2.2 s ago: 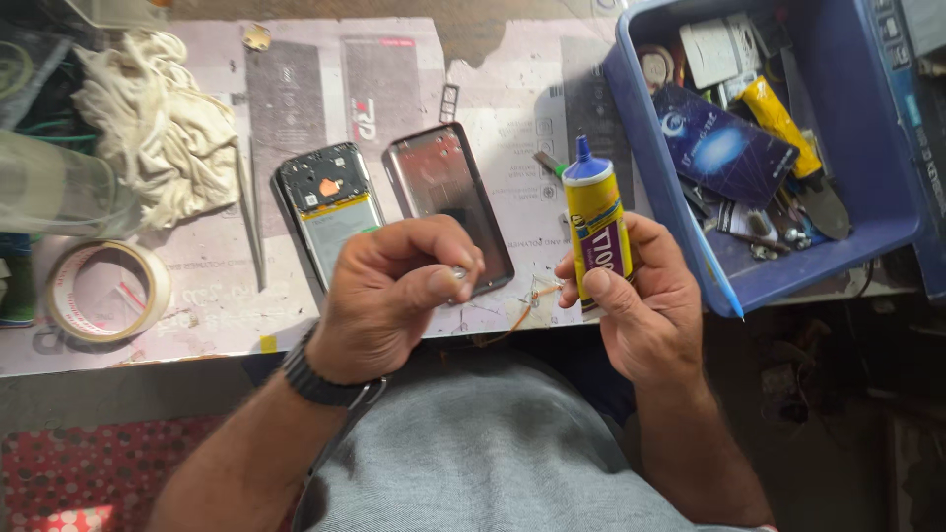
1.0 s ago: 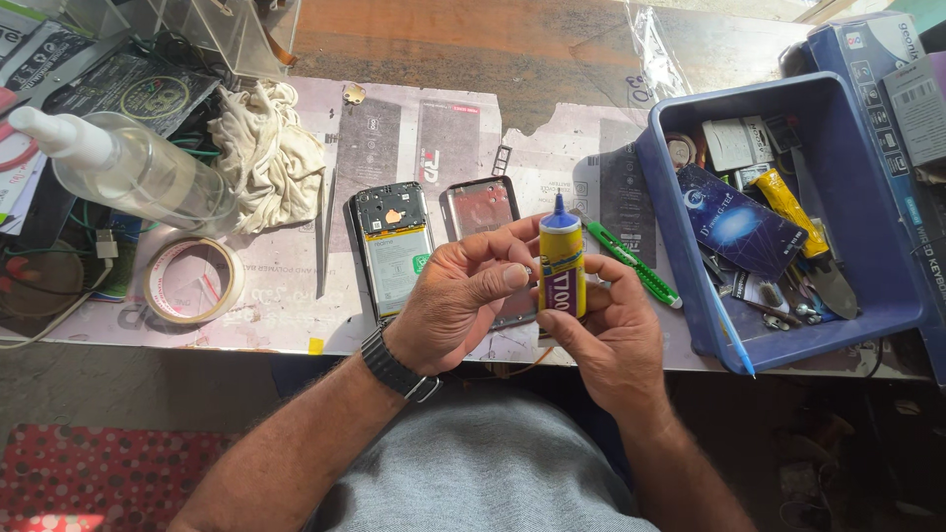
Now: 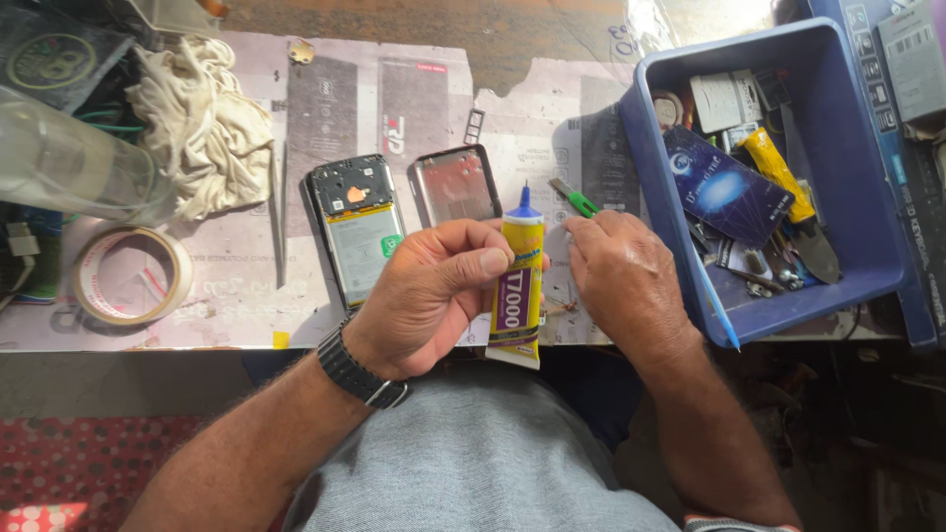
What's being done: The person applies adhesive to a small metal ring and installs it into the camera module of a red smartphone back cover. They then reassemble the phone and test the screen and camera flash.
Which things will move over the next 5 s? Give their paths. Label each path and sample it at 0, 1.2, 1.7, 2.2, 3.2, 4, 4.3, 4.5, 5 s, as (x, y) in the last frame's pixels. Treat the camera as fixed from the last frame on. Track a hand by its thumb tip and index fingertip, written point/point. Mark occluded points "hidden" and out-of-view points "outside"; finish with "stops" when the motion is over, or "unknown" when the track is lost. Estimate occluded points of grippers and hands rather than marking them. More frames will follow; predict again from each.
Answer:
yellow T7000 glue tube: (517, 285) (530, 368) (515, 401) (509, 402) (502, 403) (504, 400) stops
small white glue cap: hidden (595, 266) (596, 302) (579, 305) (573, 310) stops
left hand: (492, 255)/(503, 255) (519, 356)/(520, 367) (506, 401)/(508, 407) (500, 409)/(507, 413) (497, 407)/(502, 411) (494, 405)/(502, 412) (497, 406)/(503, 411) (499, 413)/(503, 415) (505, 414)/(508, 414)
right hand: (573, 242)/(570, 222) (614, 268)/(598, 252) (611, 301)/(601, 288) (597, 304)/(585, 287) (593, 313)/(582, 301) (597, 318)/(585, 307) (595, 316)/(583, 303) stops

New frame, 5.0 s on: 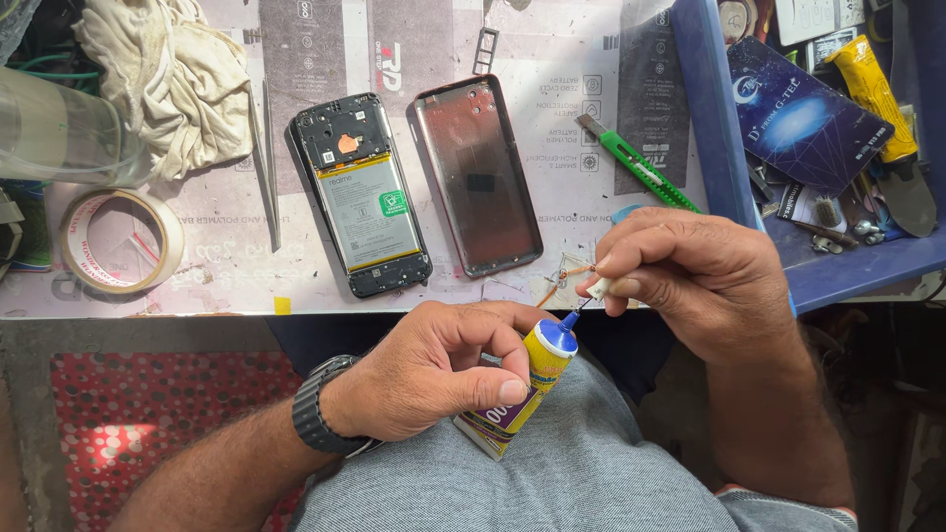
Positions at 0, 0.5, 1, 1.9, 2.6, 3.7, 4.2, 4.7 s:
yellow T7000 glue tube: (517, 386) (519, 382) (521, 390) (521, 398) (556, 384) (778, 176) stops
small white glue cap: (600, 288) (600, 292) (594, 310) (580, 339) hidden (813, 256) stops
left hand: (516, 394)/(521, 390) (523, 390)/(526, 390) (529, 401)/(529, 400) (532, 407)/(534, 409) (521, 395)/(522, 401) (471, 230)/(504, 236) (485, 254)/(502, 254) (490, 279)/(515, 270)
right hand: (620, 276)/(610, 266) (621, 292)/(605, 274) (617, 309)/(602, 291) (584, 363)/(592, 325) (653, 347)/(682, 345) (542, 250)/(565, 236) (524, 282)/(544, 247) (502, 299)/(487, 253)

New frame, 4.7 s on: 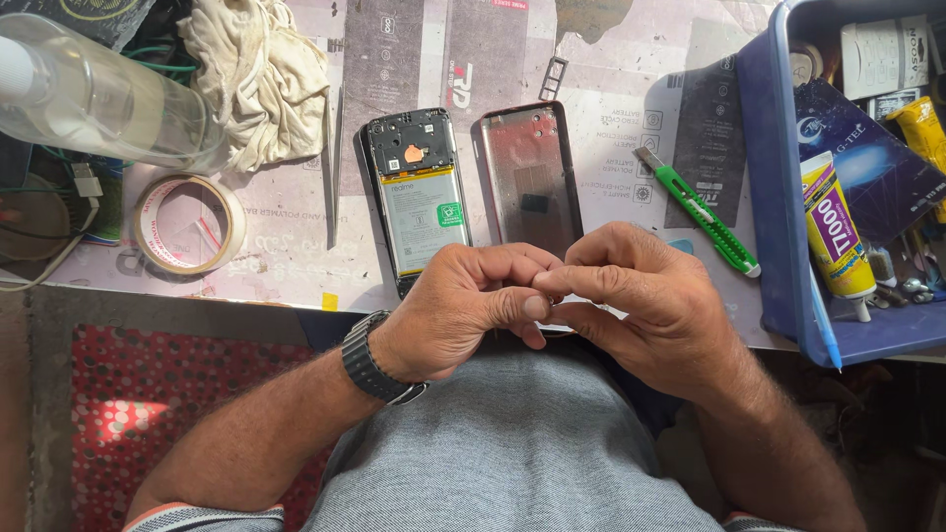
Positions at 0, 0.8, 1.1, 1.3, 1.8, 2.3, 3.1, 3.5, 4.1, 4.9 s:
small metal ring: hidden hidden hidden hidden (664, 282) (672, 285) (594, 273) (585, 267) (591, 292) hidden
left hand: (539, 300)/(562, 293) (544, 306)/(562, 295) (545, 308)/(562, 296) (543, 304)/(559, 296) (536, 320)/(565, 306) (566, 312)/(587, 304) (544, 287)/(552, 290) (508, 250)/(505, 285) (559, 321)/(541, 304) (554, 320)/(545, 276)
right hand: (549, 320)/(541, 275) (552, 323)/(547, 288) (554, 323)/(552, 294) (578, 323)/(582, 294) (664, 302)/(653, 283) (669, 304)/(663, 280) (588, 281)/(609, 261) (585, 274)/(599, 255) (591, 296)/(605, 279) (566, 326)/(573, 302)

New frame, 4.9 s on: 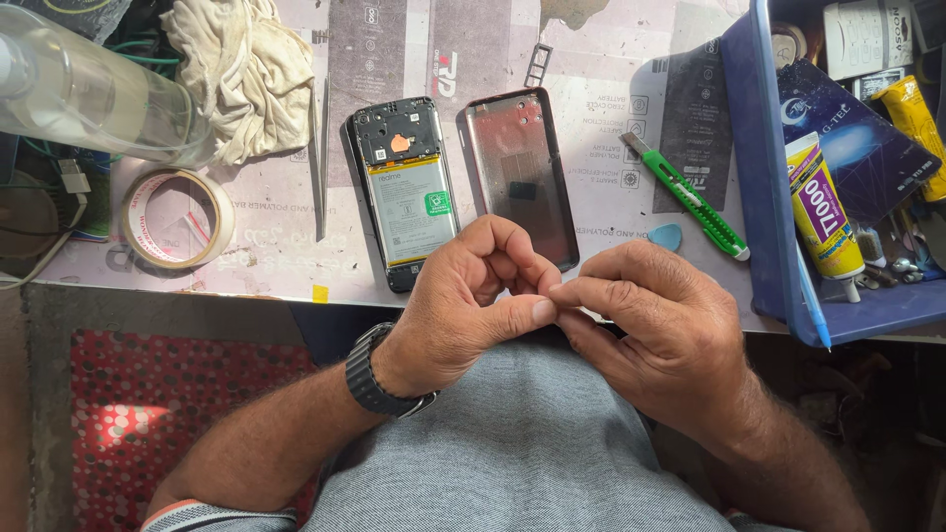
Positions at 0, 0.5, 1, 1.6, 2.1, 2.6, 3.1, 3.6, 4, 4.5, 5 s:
small metal ring: hidden hidden (556, 290) (631, 274) (616, 230) (613, 200) (579, 128) (577, 126) (617, 200) hidden hidden
red smartphone back cover: (520, 182) (520, 182) (520, 182) (520, 182) (520, 182) (520, 182) (525, 190) (523, 183) (513, 112) (368, 154) (332, 188)
left hand: (543, 305)/(534, 263) (541, 305)/(526, 261) (532, 290)/(519, 254) (533, 265)/(529, 249) (520, 115)/(501, 121) (508, 93)/(507, 89) (520, 97)/(518, 101) (537, 113)/(542, 108) (503, 30)/(532, 9) (384, 20)/(404, 37) (377, 40)/(385, 54)
right hand: (555, 311)/(561, 286) (549, 310)/(554, 281) (551, 298)/(560, 271) (616, 294)/(635, 256) (614, 255)/(627, 224) (606, 220)/(614, 192) (568, 152)/(574, 117) (573, 149)/(582, 115) (634, 224)/(628, 188) (529, 256)/(523, 233) (524, 223)/(516, 201)

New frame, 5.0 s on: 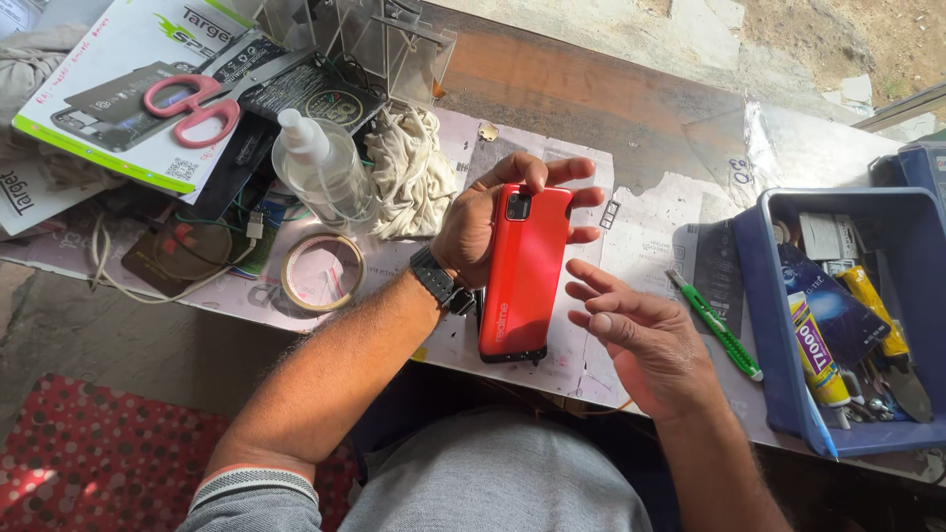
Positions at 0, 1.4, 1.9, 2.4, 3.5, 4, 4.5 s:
red smartphone back cover: (525, 270) (593, 302) (568, 292) (583, 316) (586, 311) (576, 311) (577, 309)
left hand: (528, 185)/(533, 195) (481, 233)/(499, 191) (472, 315)/(483, 267) (531, 370)/(525, 314) (586, 329)/(550, 272) (603, 329)/(549, 255) (604, 331)/(550, 261)
right hand: (601, 324)/(594, 307) (635, 344)/(628, 326) (618, 320)/(610, 309) (631, 342)/(625, 332) (618, 369)/(616, 352) (582, 382)/(581, 367) (597, 371)/(595, 359)

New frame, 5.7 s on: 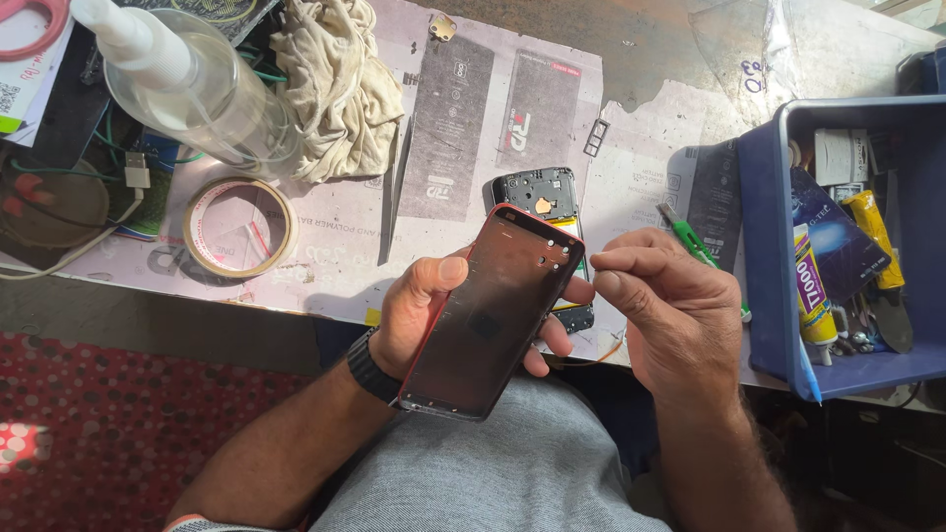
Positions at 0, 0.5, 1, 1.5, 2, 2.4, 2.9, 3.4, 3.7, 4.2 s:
small metal ring: (594, 270) (592, 275) (590, 279) (587, 282) (581, 283) (581, 287) stops
red smartphone back cover: (491, 313) (547, 320) (550, 327) (509, 338) (512, 340) (514, 344) (517, 347) (519, 347) (525, 346) (527, 349)
left hand: (457, 257)/(559, 254) (564, 360)/(553, 257) (561, 369)/(566, 272) (496, 287)/(578, 279) (505, 292)/(580, 277) (508, 300)/(579, 280) (516, 299)/(580, 289) (515, 294)/(581, 287) (515, 297)/(579, 287) (527, 308)/(581, 293)
right hand: (607, 284)/(606, 261) (654, 281)/(646, 260) (646, 295)/(637, 275) (593, 295)/(599, 278) (587, 292)/(590, 279) (589, 294)/(594, 281) stops

